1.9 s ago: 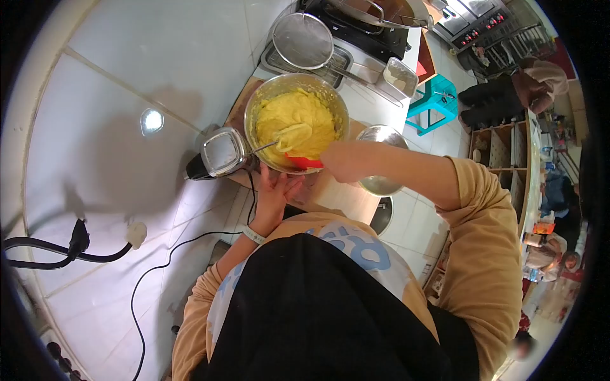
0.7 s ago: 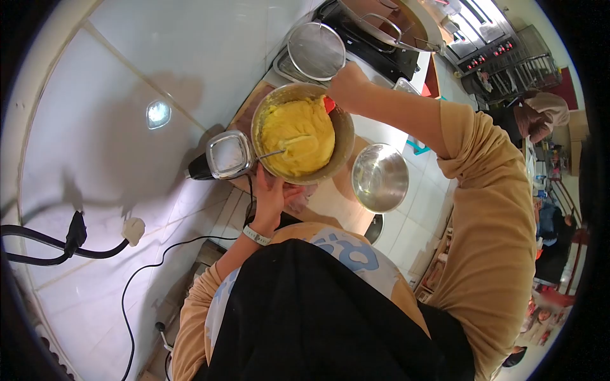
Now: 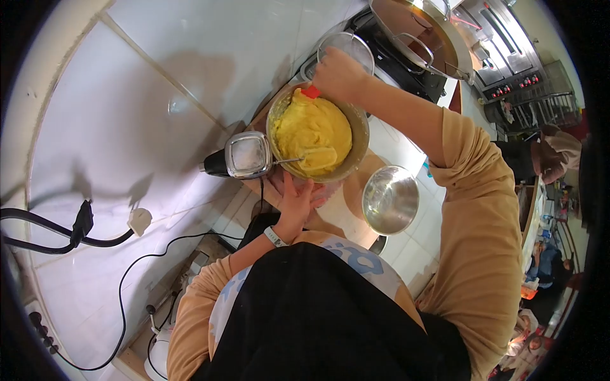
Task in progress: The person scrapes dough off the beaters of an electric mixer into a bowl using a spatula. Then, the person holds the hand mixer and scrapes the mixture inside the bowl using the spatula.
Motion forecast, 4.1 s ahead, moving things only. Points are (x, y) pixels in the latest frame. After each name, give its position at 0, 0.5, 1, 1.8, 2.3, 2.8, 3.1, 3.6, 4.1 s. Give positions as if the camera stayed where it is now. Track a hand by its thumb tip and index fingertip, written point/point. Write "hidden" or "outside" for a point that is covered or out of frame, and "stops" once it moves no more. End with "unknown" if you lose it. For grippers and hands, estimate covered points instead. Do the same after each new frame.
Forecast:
red spatula: (313, 90) (321, 89) (290, 108) (340, 108) (299, 124) (343, 105) (350, 111) (338, 182) (348, 140)
left hand: (313, 179)/(292, 166) (308, 178)/(292, 162) (297, 175)/(292, 161) (298, 179)/(282, 160) (295, 176)/(280, 160) (296, 174)/(287, 160) stops
right hand: (330, 84)/(333, 86) (330, 80)/(333, 82) (304, 96)/(309, 97) (376, 108)/(366, 103) (326, 110)/(321, 108) (384, 100)/(364, 94) (370, 118)/(374, 118) (344, 185)/(346, 193) (370, 143)/(358, 149)

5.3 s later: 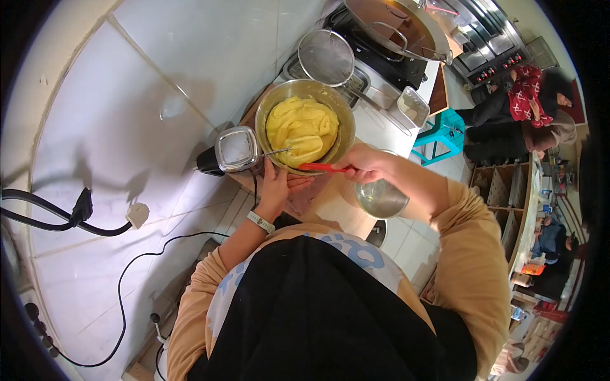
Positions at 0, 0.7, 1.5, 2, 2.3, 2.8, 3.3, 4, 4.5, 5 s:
red spatula: (324, 168) (353, 131) (342, 131) (330, 143) (328, 148) (326, 150) (331, 145) (331, 154) (330, 155) (324, 159)
left hand: (286, 162)/(277, 149) (288, 163)/(277, 150) (307, 186)/(312, 189) (340, 162)/(347, 169) (336, 166)/(340, 172) (330, 177)/(327, 176) (330, 181)/(322, 173) (331, 175)/(335, 178) (329, 174)/(333, 177) (322, 179)/(325, 180)
right hand: (334, 165)/(333, 174) (370, 135)/(370, 147) (367, 138)/(352, 137) (355, 161)/(358, 143) (363, 162)/(347, 137) (363, 171)/(358, 161) (352, 186)/(329, 165) (353, 170)/(348, 139) (367, 182)/(354, 155) (341, 191)/(329, 164)

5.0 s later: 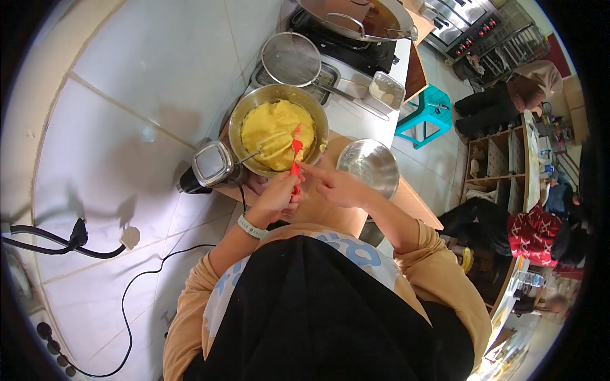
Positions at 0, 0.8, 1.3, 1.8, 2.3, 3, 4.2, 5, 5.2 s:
red spatula: (296, 158) (298, 164) (296, 165) (294, 165) (294, 164) (282, 167) (313, 123) (319, 156) (316, 144)
left hand: (298, 178)/(302, 179) (299, 185)/(305, 185) (297, 185)/(304, 185) (294, 184)/(300, 184) (292, 184)/(299, 185) (273, 183)/(276, 191) (271, 195)/(265, 187) (270, 172)/(282, 172) (270, 192)/(281, 195)
right hand: (318, 187)/(302, 162) (335, 176)/(323, 154) (340, 143)/(324, 138) (348, 140)/(330, 138) (338, 150)/(333, 135) (287, 202)/(285, 186) (339, 134)/(336, 130) (337, 157)/(339, 152) (335, 147)/(335, 143)

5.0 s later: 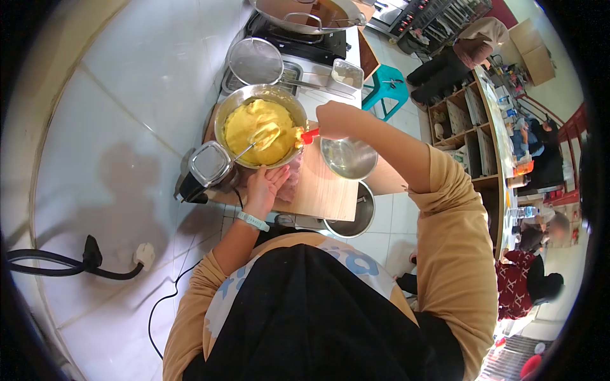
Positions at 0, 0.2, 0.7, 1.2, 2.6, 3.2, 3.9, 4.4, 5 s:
red spatula: (310, 134) (304, 125) (289, 118) (298, 128) (314, 143) (332, 149) (305, 136) (328, 144) (324, 127)
left hand: (264, 164)/(274, 163) (270, 181)/(279, 183) (217, 211)/(200, 208) (209, 193)/(199, 190) (215, 199)/(191, 194) (217, 200)/(196, 194) (206, 199)/(195, 194) (208, 200)/(201, 194) (208, 202)/(194, 195)
right hand: (326, 131)/(326, 128) (323, 123)/(320, 121) (307, 121)/(304, 121) (308, 135)/(306, 129) (338, 167)/(330, 156) (361, 173)/(352, 162) (329, 143)/(329, 151) (357, 144)/(361, 148) (353, 146)/(346, 133)

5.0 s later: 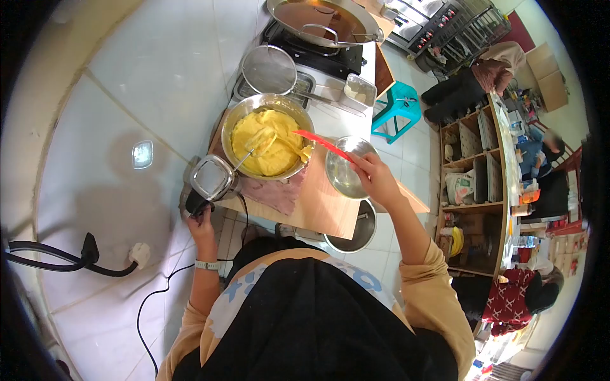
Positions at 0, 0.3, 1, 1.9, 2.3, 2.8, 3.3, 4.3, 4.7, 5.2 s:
red spatula: (329, 146) (315, 152) (331, 132) (302, 149) (310, 152) (315, 150) (310, 151) (301, 152) (327, 165) (337, 147)
left hand: (208, 207)/(195, 199) (207, 210)/(187, 200) (207, 215)/(185, 205) (268, 176)/(281, 173) (264, 177)/(276, 180) stops
right hand: (356, 168)/(350, 154) (336, 182)/(332, 166) (358, 148)/(354, 142) (312, 145)/(315, 143) (340, 163)/(341, 165) (339, 173)/(339, 167) (302, 151)/(301, 152) (323, 179)/(320, 166) (356, 191)/(345, 175) (366, 171)/(361, 159)

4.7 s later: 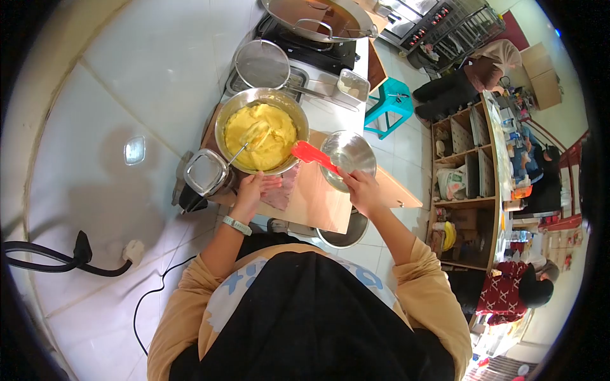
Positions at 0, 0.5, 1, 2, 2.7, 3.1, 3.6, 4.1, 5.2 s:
red spatula: (321, 159) (332, 141) (300, 145) (301, 140) (315, 121) (316, 140) (310, 147) (329, 164) (304, 160)
right hand: (350, 185)/(339, 169) (361, 164)/(356, 152) (309, 135)/(315, 134) (323, 169)/(323, 162) (335, 142)/(332, 134) (336, 150)/(334, 149) (329, 146)/(328, 145) (355, 162)/(353, 159) (329, 187)/(322, 172)

